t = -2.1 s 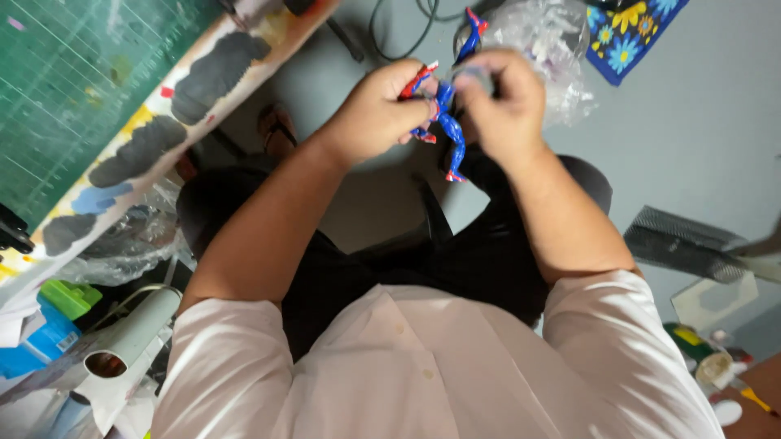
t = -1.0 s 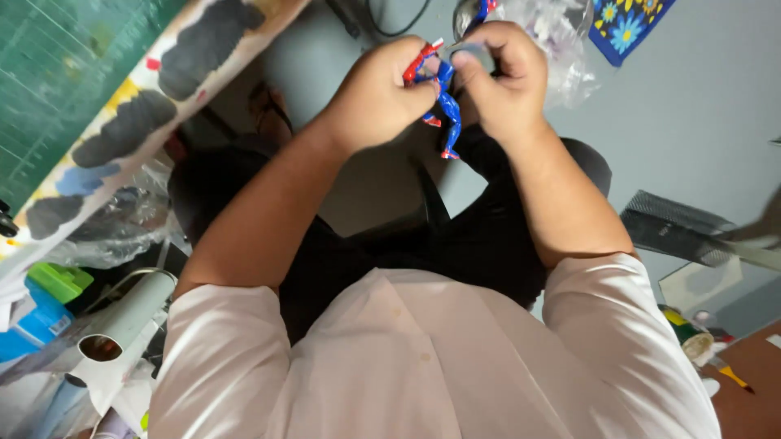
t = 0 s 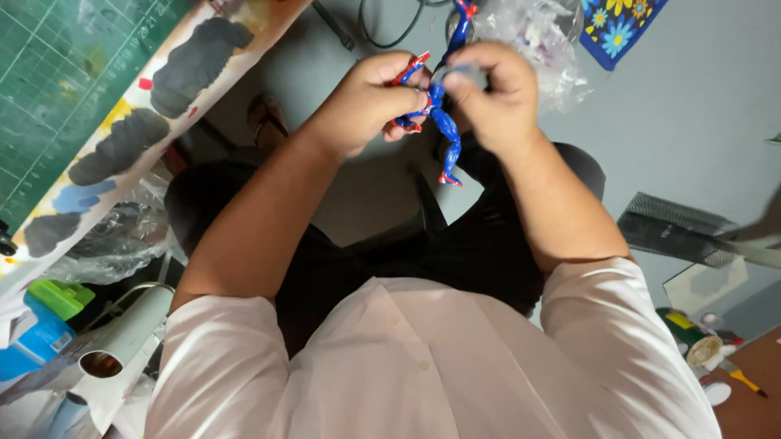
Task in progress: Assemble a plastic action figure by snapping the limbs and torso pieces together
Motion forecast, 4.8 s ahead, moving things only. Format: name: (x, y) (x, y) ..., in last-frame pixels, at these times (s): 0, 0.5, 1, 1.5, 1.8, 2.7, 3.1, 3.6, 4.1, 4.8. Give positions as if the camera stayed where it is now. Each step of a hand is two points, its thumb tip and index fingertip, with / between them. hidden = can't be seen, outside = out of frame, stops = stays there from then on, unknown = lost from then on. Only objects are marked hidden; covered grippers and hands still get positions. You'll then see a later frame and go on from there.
red and blue action figure: (437, 95) (437, 94) (437, 94) (433, 89) (432, 77) (431, 75) (431, 83) (433, 80) (435, 75) (428, 78)
small grey sanding pad: (463, 76) (458, 75) (463, 73) (458, 76) (460, 61) (490, 42) (482, 57) (491, 53) (464, 49) (455, 48)
left hand: (423, 100)/(422, 94) (422, 97)/(418, 95) (420, 106)/(422, 97) (422, 98)/(414, 100) (418, 94)/(424, 94) (417, 93)/(429, 94) (422, 101)/(434, 82) (429, 98)/(457, 51) (433, 95)/(459, 49) (430, 102)/(450, 56)
right hand: (448, 76)/(457, 63) (449, 76)/(459, 60) (449, 71)/(459, 62) (450, 74)/(456, 65) (455, 62)/(463, 40) (497, 43)/(510, 12) (484, 48)/(491, 40) (494, 46)/(497, 39) (469, 48)/(468, 28) (462, 42)/(453, 21)

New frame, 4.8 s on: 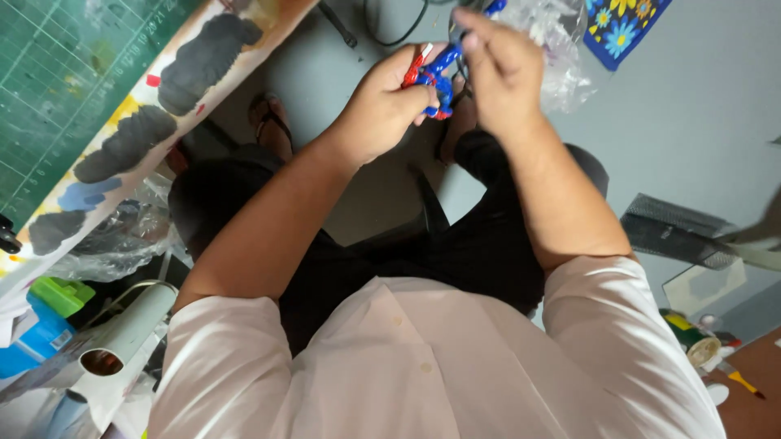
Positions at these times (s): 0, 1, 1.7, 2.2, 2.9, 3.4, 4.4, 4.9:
small grey sanding pad: (460, 44) (439, 66) (445, 55) (451, 51) (448, 61) (451, 60) (445, 51) (506, 24)
left hand: (435, 99)/(456, 52) (425, 89)/(434, 76) (424, 86)/(432, 68) (425, 89)/(447, 63) (425, 95)/(434, 82) (423, 89)/(443, 62) (412, 87)/(434, 54) (425, 88)/(452, 53)
right hand: (467, 37)/(459, 16) (440, 62)/(431, 49) (449, 54)/(438, 43) (454, 44)/(447, 34) (451, 55)/(440, 46) (461, 57)/(445, 47) (453, 55)/(447, 42) (524, 17)/(520, 1)

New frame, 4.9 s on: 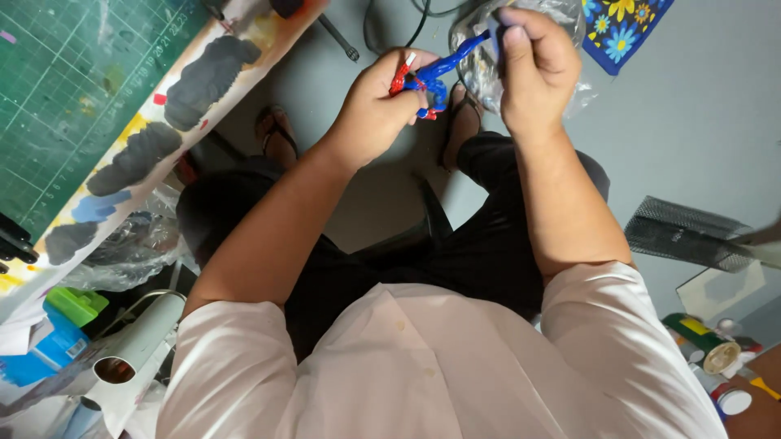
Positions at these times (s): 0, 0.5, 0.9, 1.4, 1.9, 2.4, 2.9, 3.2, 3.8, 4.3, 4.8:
red and blue action figure: (430, 79) (431, 91) (428, 95) (429, 87) (426, 96) (428, 87) (429, 98) (434, 89) (434, 115) (424, 107) (425, 101)
small grey sanding pad: (497, 37) (448, 64) (429, 81) (451, 55) (425, 79) (483, 35) (431, 82) (471, 52) (450, 68) (446, 56) (484, 41)
left hand: (420, 100)/(445, 66) (429, 95)/(442, 68) (425, 96)/(442, 65) (424, 90)/(437, 64) (427, 91)/(442, 63) (427, 92)/(439, 63) (430, 90)/(441, 83) (428, 85)/(444, 63) (434, 105)/(450, 88) (423, 92)/(431, 88) (426, 84)/(443, 67)
right hand: (514, 30)/(509, 15) (464, 59)/(452, 55) (441, 73)/(430, 68) (462, 50)/(452, 44) (436, 77)/(429, 64) (501, 20)/(504, 47) (444, 73)/(432, 65) (487, 41)/(479, 30) (461, 59)/(455, 41) (462, 47)/(458, 32) (488, 42)/(514, 31)

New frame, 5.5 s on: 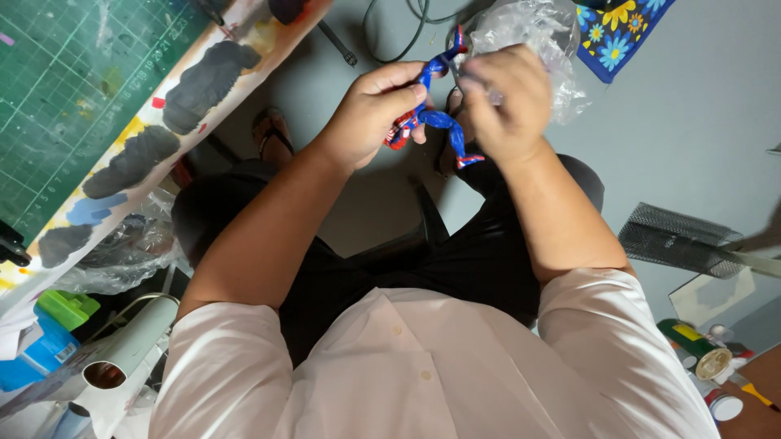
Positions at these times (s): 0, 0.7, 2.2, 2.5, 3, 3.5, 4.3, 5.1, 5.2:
red and blue action figure: (423, 107) (423, 106) (425, 115) (426, 114) (425, 118) (424, 118) (428, 113) (426, 126) (415, 121)
small grey sanding pad: (470, 79) (437, 60) (439, 63) (433, 72) (453, 55) (437, 71) (450, 68) (472, 60) (486, 47)
left hand: (424, 91)/(440, 73) (424, 84)/(435, 59) (426, 103)/(436, 98) (425, 104)/(440, 93) (427, 108)/(445, 80) (427, 105)/(437, 100) (429, 102)/(440, 88) (429, 106)/(452, 99) (423, 101)/(447, 82)
right hand: (466, 78)/(466, 68) (446, 68)/(441, 45) (445, 65)/(442, 49) (460, 74)/(437, 58) (467, 79)/(461, 38) (445, 69)/(435, 55) (464, 95)/(456, 50) (475, 57)/(455, 38) (493, 60)/(486, 26)

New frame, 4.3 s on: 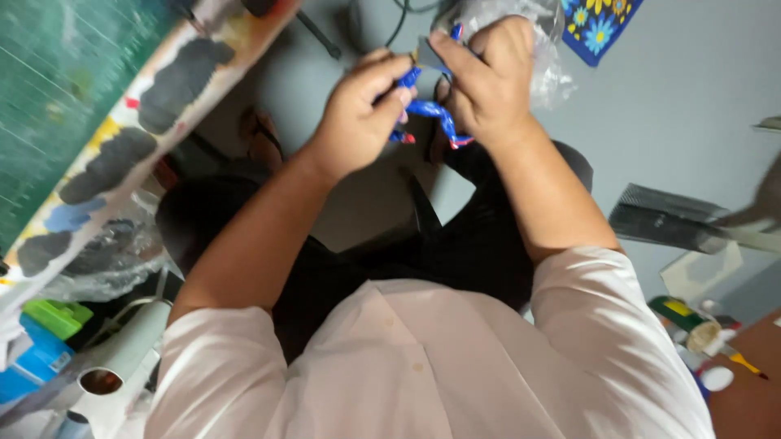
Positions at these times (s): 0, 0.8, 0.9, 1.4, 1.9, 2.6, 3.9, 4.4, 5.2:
red and blue action figure: (410, 101) (409, 115) (398, 110) (382, 107) (382, 107) (379, 106) (404, 84) (399, 83) (391, 81)
small grey sanding pad: (430, 54) (452, 45) (464, 31) (419, 55) (417, 59) (410, 80) hidden hidden (409, 69)
left hand: (411, 90)/(421, 75) (412, 94)/(435, 86) (404, 89)/(429, 68) (387, 93)/(409, 69) (388, 90)/(412, 67) (379, 68)/(404, 77) (396, 79)/(414, 70) unknown
right hand: (444, 81)/(434, 35) (455, 41)/(434, 23) (473, 44)/(464, 9) (445, 58)/(424, 45) (449, 76)/(419, 50) (443, 99)/(410, 71) (443, 46)/(438, 81) unknown

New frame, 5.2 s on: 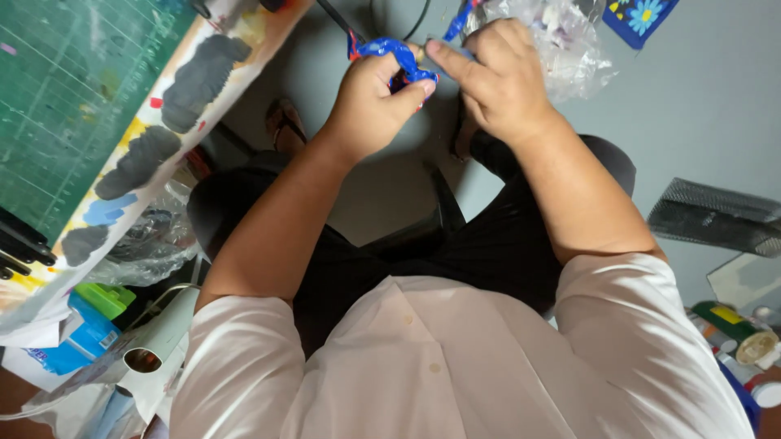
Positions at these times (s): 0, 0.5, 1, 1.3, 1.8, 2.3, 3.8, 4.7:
red and blue action figure: (414, 71) (406, 51) (413, 65) (404, 47) (406, 65) (425, 80) (415, 68) (411, 85)
small grey sanding pad: (433, 59) (422, 38) (445, 34) (430, 32) (424, 51) (464, 35) (431, 42) (434, 63)
left hand: (429, 80)/(421, 86) (427, 76)/(422, 64) (425, 73)/(421, 58) (422, 69)/(419, 46) (417, 68)/(415, 50) (425, 92)/(440, 73) (421, 105)/(435, 78) (414, 109)/(428, 89)
right hand: (461, 59)/(433, 40) (451, 64)/(424, 36) (451, 54)/(427, 27) (451, 49)/(433, 20) (453, 49)/(427, 24) (476, 47)/(450, 22) (462, 75)/(428, 62) (458, 90)/(432, 64)

